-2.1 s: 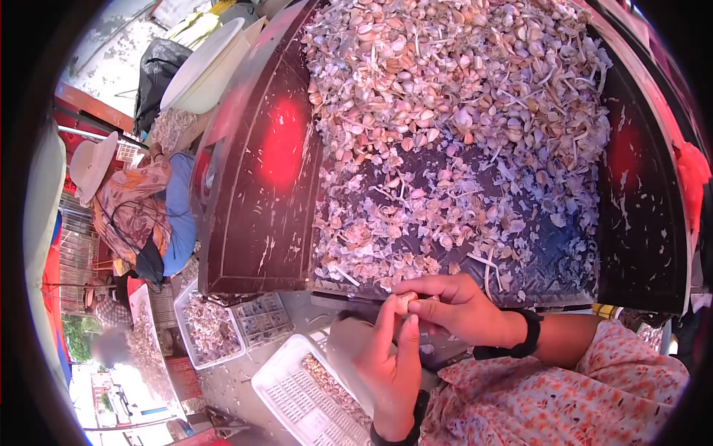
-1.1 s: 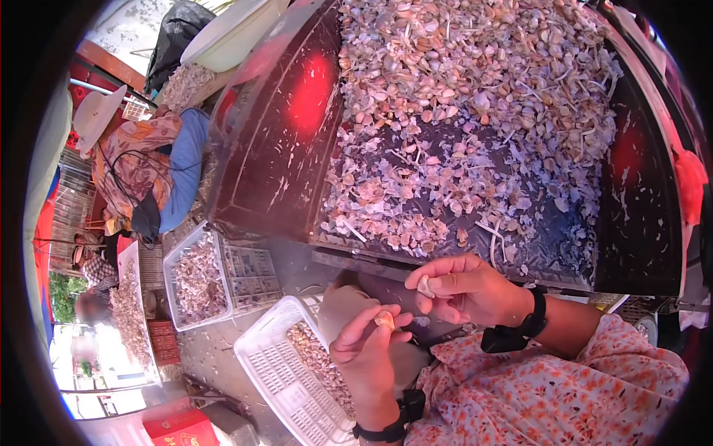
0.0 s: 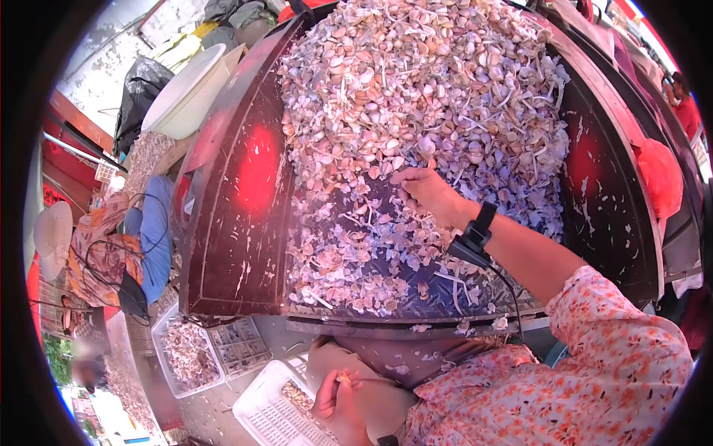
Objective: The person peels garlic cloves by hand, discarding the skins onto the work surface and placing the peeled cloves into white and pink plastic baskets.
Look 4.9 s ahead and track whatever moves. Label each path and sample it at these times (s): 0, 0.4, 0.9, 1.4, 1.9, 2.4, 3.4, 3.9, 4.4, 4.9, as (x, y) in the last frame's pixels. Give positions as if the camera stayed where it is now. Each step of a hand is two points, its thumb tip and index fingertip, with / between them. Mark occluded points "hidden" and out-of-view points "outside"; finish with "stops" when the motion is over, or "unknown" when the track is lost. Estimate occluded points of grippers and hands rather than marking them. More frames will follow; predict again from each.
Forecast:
handful of purple garlic cloves: hidden hidden hidden hidden hidden (444, 433) hidden hidden (499, 411) (482, 316)
left hand: (342, 380)/(335, 368) (339, 372)/(333, 363) (343, 364)/(338, 355) (341, 372)/(336, 362) (336, 382)/(330, 373) (330, 386)/(324, 374) (361, 359)/(361, 352) unknown
right hand: (403, 184)/(393, 185) (371, 171)/(374, 170) (362, 168)/(364, 178) outside outside (471, 430)/outside (414, 204)/(411, 200) (408, 212)/(405, 217) outside outside

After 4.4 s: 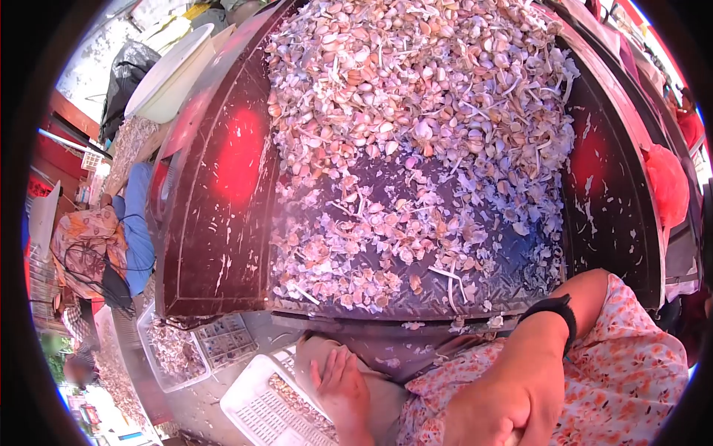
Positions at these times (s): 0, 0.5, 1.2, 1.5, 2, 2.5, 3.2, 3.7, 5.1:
handful of purple garlic cloves: (511, 438) (494, 332) (463, 232) (466, 201) (459, 209) (448, 216) (456, 213) (481, 192) (475, 197)
left hand: (352, 366)/(354, 359) (355, 365)/(355, 354) (333, 269)/(331, 256) (379, 207)/(385, 199) (382, 205)/(378, 195) (372, 195)/(367, 186) (388, 190)/(381, 185) (408, 197)/(407, 196) (429, 180)/(424, 176)
right hand: outside outside (458, 214)/(451, 235) (464, 188)/(455, 187) (449, 197)/(438, 198) (440, 199)/(423, 201) (446, 187)/(428, 194) (476, 169)/(475, 179) (467, 176)/(455, 173)

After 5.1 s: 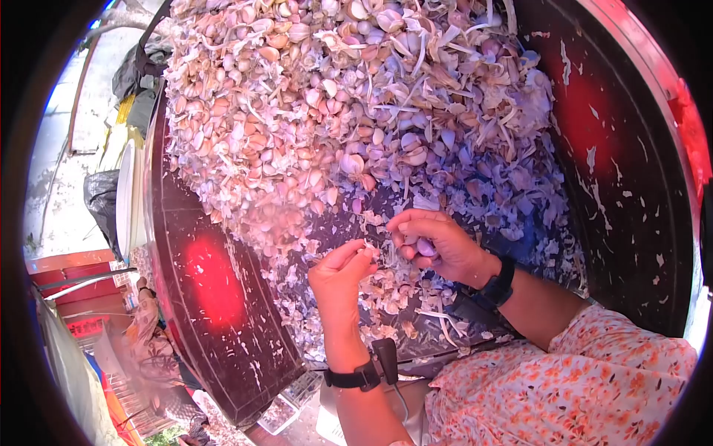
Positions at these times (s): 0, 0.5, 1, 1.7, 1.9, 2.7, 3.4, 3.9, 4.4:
handful of purple garlic cloves: (426, 248) (422, 249) (426, 239) (424, 240) (420, 245) (424, 244) hidden hidden (427, 265)
thin white garlic clove: (368, 251) (345, 249) (369, 246) (368, 242) (368, 241) (319, 359) hidden hidden hidden
left hand: (367, 250)/(362, 241) (332, 257)/(330, 238) (372, 247)/(367, 240) (355, 216)/(354, 217) (360, 232)/(359, 227) (325, 363)/(313, 352) outside outside outside
right hand: (407, 226)/(393, 227) (402, 231)/(389, 233) (409, 217)/(399, 220) (407, 218)/(399, 222) (404, 224)/(395, 227) (404, 225)/(392, 222) (410, 225)/(399, 226) (405, 224)/(396, 228) (407, 246)/(400, 245)

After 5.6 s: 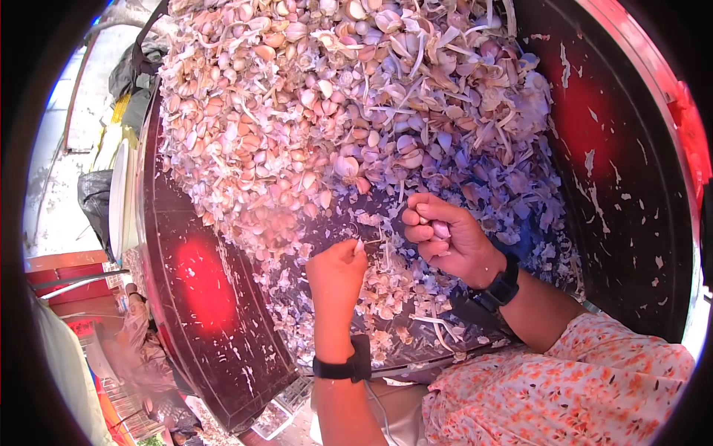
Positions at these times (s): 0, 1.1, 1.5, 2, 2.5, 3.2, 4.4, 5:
handful of purple garlic cloves: (440, 230) (436, 238) (431, 238) (436, 242) (436, 235) (424, 264) (425, 254) (423, 257)
brownish garlic clove with loose skin: hidden hidden hidden hidden hidden (396, 238) (388, 244) (324, 323)
left hand: (358, 253)/(358, 252) outside (367, 231)/(355, 215) (369, 191)/(369, 197) (367, 236)/(362, 224) (379, 242)/(377, 229) (375, 247)/(372, 237) (324, 333)/(315, 315)
right hand: (425, 208)/(414, 201) (421, 217)/(410, 210) (423, 208)/(403, 217) (415, 225)/(404, 215) (417, 210)/(409, 208) (399, 242)/(381, 246) (401, 231)/(389, 229) (402, 235)/(390, 231)

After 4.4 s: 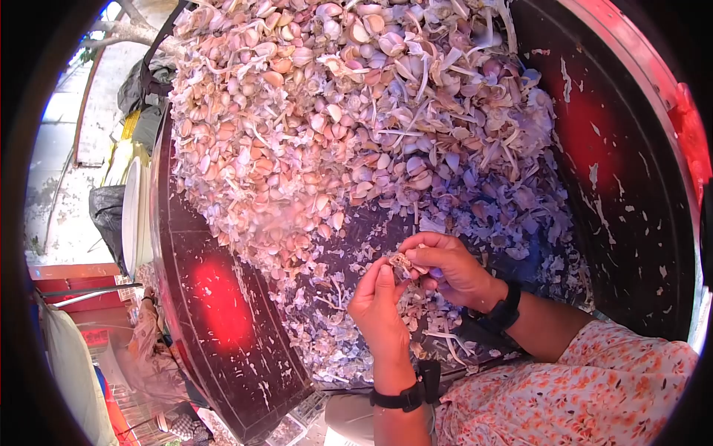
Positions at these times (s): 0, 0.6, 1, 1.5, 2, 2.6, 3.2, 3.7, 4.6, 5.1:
handful of purple garlic cloves: (436, 273) (434, 277) (429, 286) (422, 297) (417, 306) (533, 442) hidden hidden hidden hidden
brownish garlic clove with loose skin: (400, 264) (340, 341) outside hidden hidden hidden hidden hidden hidden hidden
small garlic clove with papery skin: hidden hidden hidden hidden hidden hidden hidden hidden (359, 303) (372, 358)
left hand: (388, 268)/(385, 258) (340, 350)/(330, 333) outside unknown
right hand: (412, 252)/(401, 250) (413, 257)/(402, 252) (409, 254)/(407, 267) (402, 258)/(390, 266) (391, 296)/(383, 298) (532, 431)/(522, 428) (635, 354)/(632, 346) (482, 383)/(479, 375) (375, 308)/(370, 302) (372, 360)/(366, 350)

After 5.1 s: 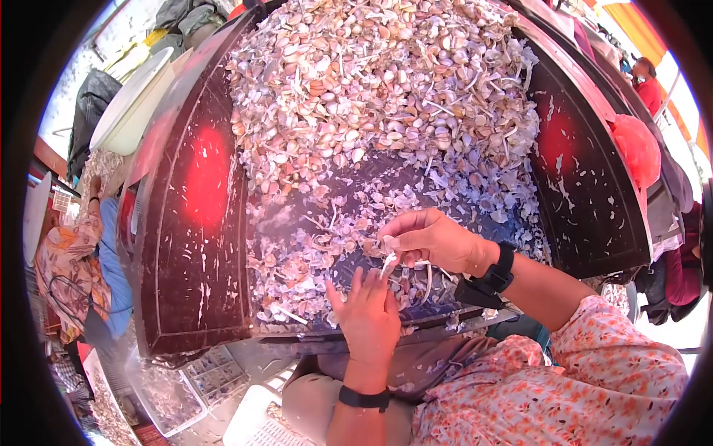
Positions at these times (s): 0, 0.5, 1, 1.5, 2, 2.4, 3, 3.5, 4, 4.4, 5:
small garlic clove with papery skin: (390, 245) (401, 287) hidden hidden hidden hidden hidden hidden hidden hidden hidden
pinkish garlic scrap: hidden hidden hidden hidden hidden hidden hidden hidden (439, 254) (375, 267) hidden
white garlic sliver: hidden hidden hidden hidden hidden hidden hidden hidden hidden (384, 212) (420, 229)
left hand: (389, 294)/(385, 277) (414, 301)/(405, 283) (444, 338)/(441, 317) (485, 368)/(487, 352) (398, 316)/(377, 295) (447, 273)/(434, 241) (452, 260)/(450, 245) (450, 259)/(453, 258) (439, 255)/(435, 254) (381, 271)/(377, 254) outside
right hand: (393, 243)/(382, 239) (409, 294)/(392, 272) unknown

